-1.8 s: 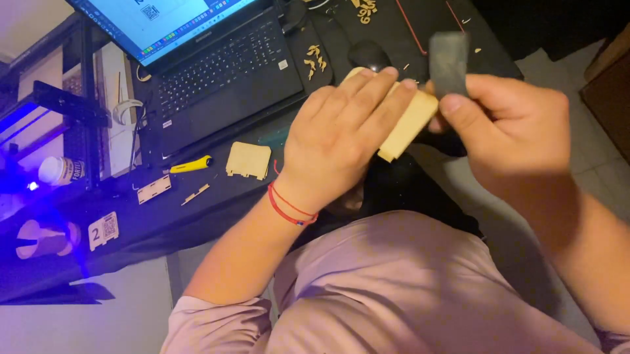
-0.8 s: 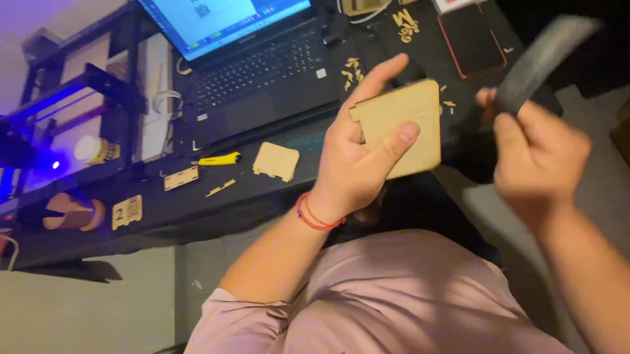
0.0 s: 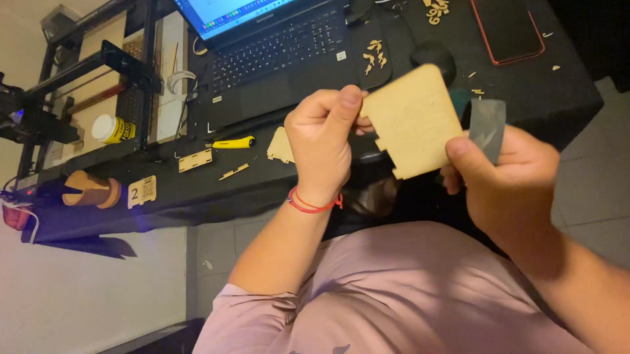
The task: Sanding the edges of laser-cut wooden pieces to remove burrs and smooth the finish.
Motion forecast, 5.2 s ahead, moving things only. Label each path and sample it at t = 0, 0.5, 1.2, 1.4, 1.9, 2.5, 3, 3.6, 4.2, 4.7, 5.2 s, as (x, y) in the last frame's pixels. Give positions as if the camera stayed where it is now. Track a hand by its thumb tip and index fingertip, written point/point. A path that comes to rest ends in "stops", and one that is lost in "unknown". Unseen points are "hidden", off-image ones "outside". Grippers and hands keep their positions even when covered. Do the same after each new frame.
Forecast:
gray sandpaper strip: (487, 126) (500, 102) (469, 72) (452, 69) (441, 66) (430, 83) (429, 110) (435, 110) (449, 84) (454, 86) (473, 56)
engraved wooden panel with tabs: (413, 122) (425, 95) (398, 113) (394, 122) (376, 111) (372, 125) (371, 139) (375, 143) (381, 143) (383, 143) (361, 117)
left hand: (352, 89)/(365, 110) (396, 146)/(371, 87) (373, 148)/(351, 79) (372, 152)/(340, 74) (362, 148)/(320, 77) (341, 111)/(336, 82) (339, 133)/(337, 118) (335, 136)/(336, 111) (322, 131)/(353, 112) (324, 129)/(355, 112) (330, 135)/(354, 122)
right hand: (455, 141)/(454, 178) (466, 115)/(458, 140) (434, 99)/(458, 121) (422, 96)/(462, 124) (412, 106)/(423, 102) (406, 121)/(427, 131) (400, 147)/(393, 137) (403, 144)/(410, 148) (424, 126)/(427, 129) (427, 127)/(425, 126) (461, 80)/(438, 81)

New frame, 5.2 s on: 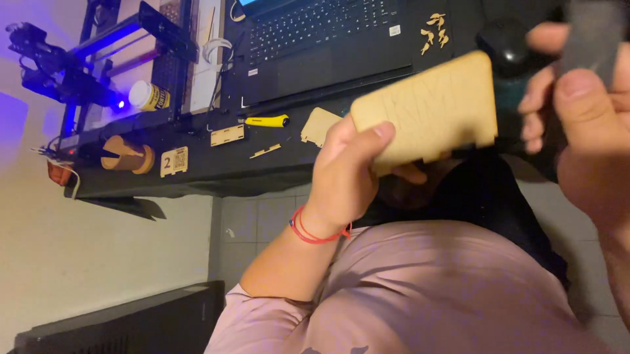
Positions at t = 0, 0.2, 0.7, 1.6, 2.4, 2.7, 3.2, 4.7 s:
gray sandpaper strip: (593, 41) (599, 45) (392, 84) (442, 34) (496, 110) (487, 107) (488, 78) (421, 123)
engraved wooden panel with tabs: (428, 110) (415, 93) (436, 96) (415, 91) (433, 112) (429, 105) (419, 84) (221, 160)
left hand: (390, 130)/(416, 114) (373, 111)/(399, 84) (410, 148)/(424, 83) (408, 142)/(418, 55) (388, 102)/(402, 102) (372, 96)/(386, 102) (326, 80)/(351, 86) (202, 164)/(189, 160)
right hand: (570, 73)/(530, 70) (576, 95)/(541, 83) (463, 157)/(412, 105) (489, 124)/(436, 80) (459, 137)/(476, 167) (453, 127)/(465, 160) (447, 102)/(457, 148) (408, 140)/(404, 142)

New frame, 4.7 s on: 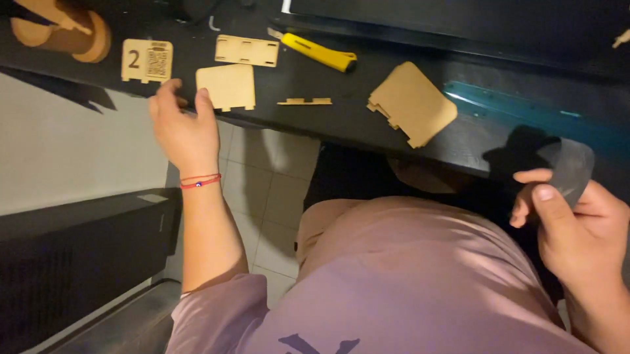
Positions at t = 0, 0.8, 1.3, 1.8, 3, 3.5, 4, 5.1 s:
gray sandpaper strip: (571, 169) outside outside outside outside (551, 105) (476, 97) outside
engraved wooden panel with tabs: (412, 102) (437, 115) outside (628, 118) (511, 141) (466, 218) (406, 99) outside
left hand: (201, 94)/(181, 82) (397, 129)/(431, 87) outside (618, 152)/outside (493, 181)/(500, 145) (438, 236)/(451, 216) (395, 158)/(383, 95) outside
right hand: (541, 184)/(522, 176) (609, 228)/(584, 188) outside outside (613, 123)/(594, 119) unknown

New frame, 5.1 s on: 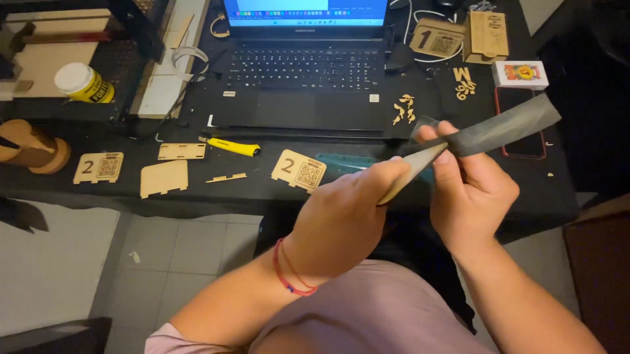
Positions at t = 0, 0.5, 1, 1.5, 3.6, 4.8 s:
gray sandpaper strip: (492, 132) (473, 144) (521, 124) (484, 135) (432, 136) hidden
engraved wooden panel with tabs: (413, 169) (416, 176) (433, 162) (421, 168) (430, 144) (366, 178)
left hand: (376, 189)/(402, 171) (409, 177)/(419, 168) (403, 174)/(395, 192) (385, 178)/(391, 190) (378, 147)/(409, 115) (372, 181)/(379, 164)
right hand: (439, 150)/(441, 126) (425, 163)/(422, 146) (466, 153)/(451, 137) (459, 170)/(433, 144) (411, 207)/(402, 184) unknown

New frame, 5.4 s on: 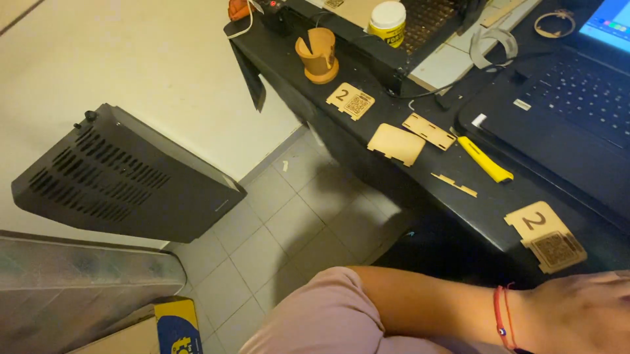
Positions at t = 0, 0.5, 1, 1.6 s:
engraved wooden panel with tabs: outside (579, 212) (584, 200) outside
left hand: (628, 346)/(623, 345) (576, 223)/(615, 183) (524, 173)/(589, 142) (577, 200)/outside

